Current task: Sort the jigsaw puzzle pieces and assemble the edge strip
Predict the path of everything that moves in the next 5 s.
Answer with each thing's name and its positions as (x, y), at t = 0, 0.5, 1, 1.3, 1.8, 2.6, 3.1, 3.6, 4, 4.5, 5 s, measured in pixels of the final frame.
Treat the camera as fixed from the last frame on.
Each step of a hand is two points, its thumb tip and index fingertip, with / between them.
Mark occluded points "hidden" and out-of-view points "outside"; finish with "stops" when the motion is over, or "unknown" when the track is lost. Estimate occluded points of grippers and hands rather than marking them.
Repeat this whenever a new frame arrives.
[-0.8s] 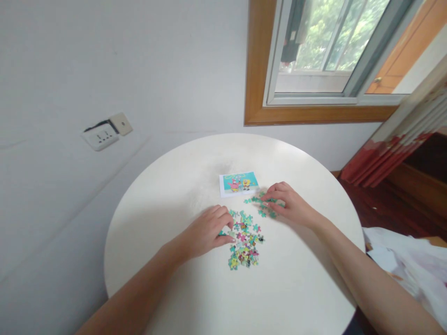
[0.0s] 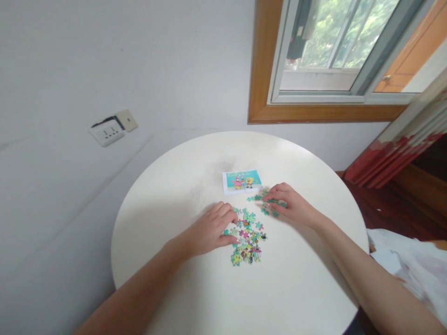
left hand: (240, 241)/(236, 226) (238, 231)/(235, 229) (233, 235)/(234, 228) (234, 233)/(233, 228) (235, 232)/(233, 229) (233, 235)/(235, 230) (225, 235)/(233, 231) (226, 236)/(233, 228) (230, 234)/(233, 229) (231, 234)/(231, 228) (227, 234)/(232, 230)
right hand: (269, 203)/(262, 201) (268, 204)/(262, 201) (268, 204)/(261, 202) (267, 206)/(259, 204) (257, 222)/(249, 222) (258, 222)/(249, 223) (258, 223)/(250, 223) (249, 232)/(243, 229) (240, 237)/(235, 230) (239, 235)/(235, 230) (242, 231)/(237, 232)

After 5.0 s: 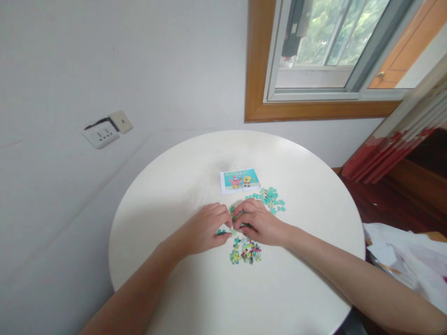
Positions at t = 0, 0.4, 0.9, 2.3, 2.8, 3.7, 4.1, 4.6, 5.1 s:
pink and teal puzzle piece: hidden (230, 228) (227, 224) (226, 216) (226, 216) (226, 216) hidden hidden hidden
left hand: (225, 233)/(230, 229) (228, 234)/(228, 230) (226, 225)/(223, 228) (218, 204)/(221, 206) (214, 215)/(219, 215) (215, 229)/(221, 230) (229, 221)/(238, 216) (222, 226)/(227, 225) (232, 223)/(242, 220)
right hand: (241, 230)/(236, 232) (236, 239)/(233, 230) (234, 240)/(234, 233) (272, 197)/(274, 198) (272, 192)/(271, 194) (253, 221)/(248, 215) (252, 223)/(253, 220) (258, 216)/(258, 217) (253, 217)/(250, 217)

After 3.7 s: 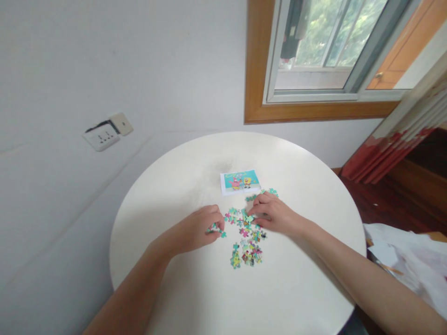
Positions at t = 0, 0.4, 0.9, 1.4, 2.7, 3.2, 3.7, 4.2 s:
teal puzzle piece with tan back: (249, 208) (250, 208) (254, 206) (249, 207) (266, 194) stops
left hand: (216, 231)/(222, 232) (230, 223)/(238, 218) (222, 228)/(228, 227) (232, 224)/(242, 222) (258, 282)/(268, 238) (246, 236)/(251, 231) (248, 234)/(253, 227) (248, 246)/(254, 238)
right hand: (253, 222)/(248, 217) (252, 225)/(253, 222) (259, 218)/(258, 218) (253, 218)/(250, 219) (272, 197)/(269, 199) stops

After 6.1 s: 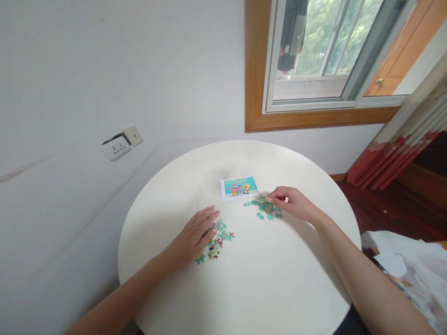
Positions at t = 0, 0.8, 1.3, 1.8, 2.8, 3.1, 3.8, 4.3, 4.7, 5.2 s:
pile of multicolored puzzle pieces: (213, 239) (212, 239) (208, 240) (203, 238) (201, 249) stops
teal puzzle piece with tan back: hidden hidden hidden hidden hidden hidden (268, 206) (263, 200) (247, 210) (250, 210)
left hand: (212, 230)/(220, 214) (220, 249)/(236, 237) (214, 247)/(228, 237) (216, 256)/(229, 253) (231, 218)/(235, 217) (229, 210)/(233, 210) (226, 212)/(232, 211) (228, 214)/(234, 212) (232, 218)/(239, 216) (231, 217)/(237, 216)
right hand: (269, 199)/(267, 204) (273, 194)/(271, 199) (275, 191)/(274, 197) (275, 191)/(274, 197) (278, 199)/(273, 200) (274, 207)/(270, 206) (272, 213)/(271, 211) (270, 211)/(271, 209) (255, 210)/(258, 210) (254, 211)/(257, 214)

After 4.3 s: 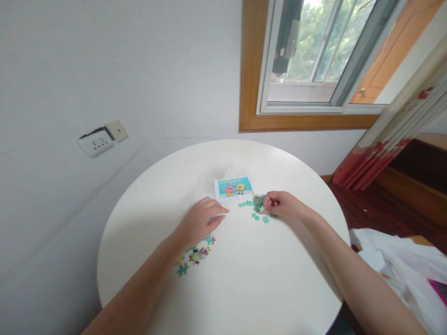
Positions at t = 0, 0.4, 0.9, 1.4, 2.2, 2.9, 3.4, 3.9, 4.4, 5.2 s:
teal puzzle piece with tan back: (258, 201) (243, 211) (245, 211) (260, 201) (263, 199) (258, 201) (257, 200) hidden hidden hidden
left hand: (223, 215)/(228, 213) (227, 219)/(234, 217) (226, 218)/(232, 217) (226, 219)/(231, 217) (225, 219)/(231, 217) (226, 219)/(232, 218) (226, 220)/(232, 218) (218, 214)/(227, 213) (204, 203)/(215, 202) (201, 201)/(212, 200)
right hand: (265, 212)/(266, 209) (251, 211)/(253, 211) (249, 212)/(252, 215) (264, 203)/(264, 207) (270, 206)/(265, 204) (262, 210)/(258, 207) (263, 209)/(260, 208) (276, 194)/(269, 194) (267, 203)/(264, 202) (267, 204)/(265, 204)

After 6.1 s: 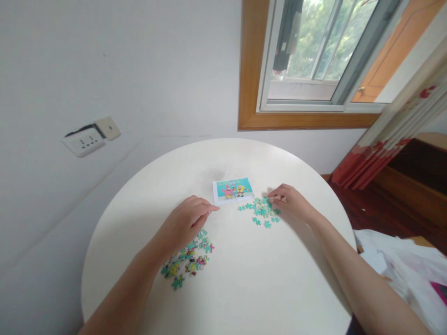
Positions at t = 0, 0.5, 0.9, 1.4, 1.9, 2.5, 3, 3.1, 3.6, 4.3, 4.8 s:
teal puzzle piece: hidden hidden (264, 200) (261, 203) (261, 198) (260, 195) (276, 201) (277, 201) (280, 199) hidden hidden
right hand: (273, 200)/(268, 199) (265, 200)/(260, 198) (271, 205)/(266, 205) (262, 211)/(261, 210) (262, 206)/(263, 208) (264, 197)/(261, 200) (282, 202)/(279, 204) (284, 202)/(281, 204) (284, 215)/(274, 214) (276, 215)/(275, 213) (277, 205)/(277, 206)

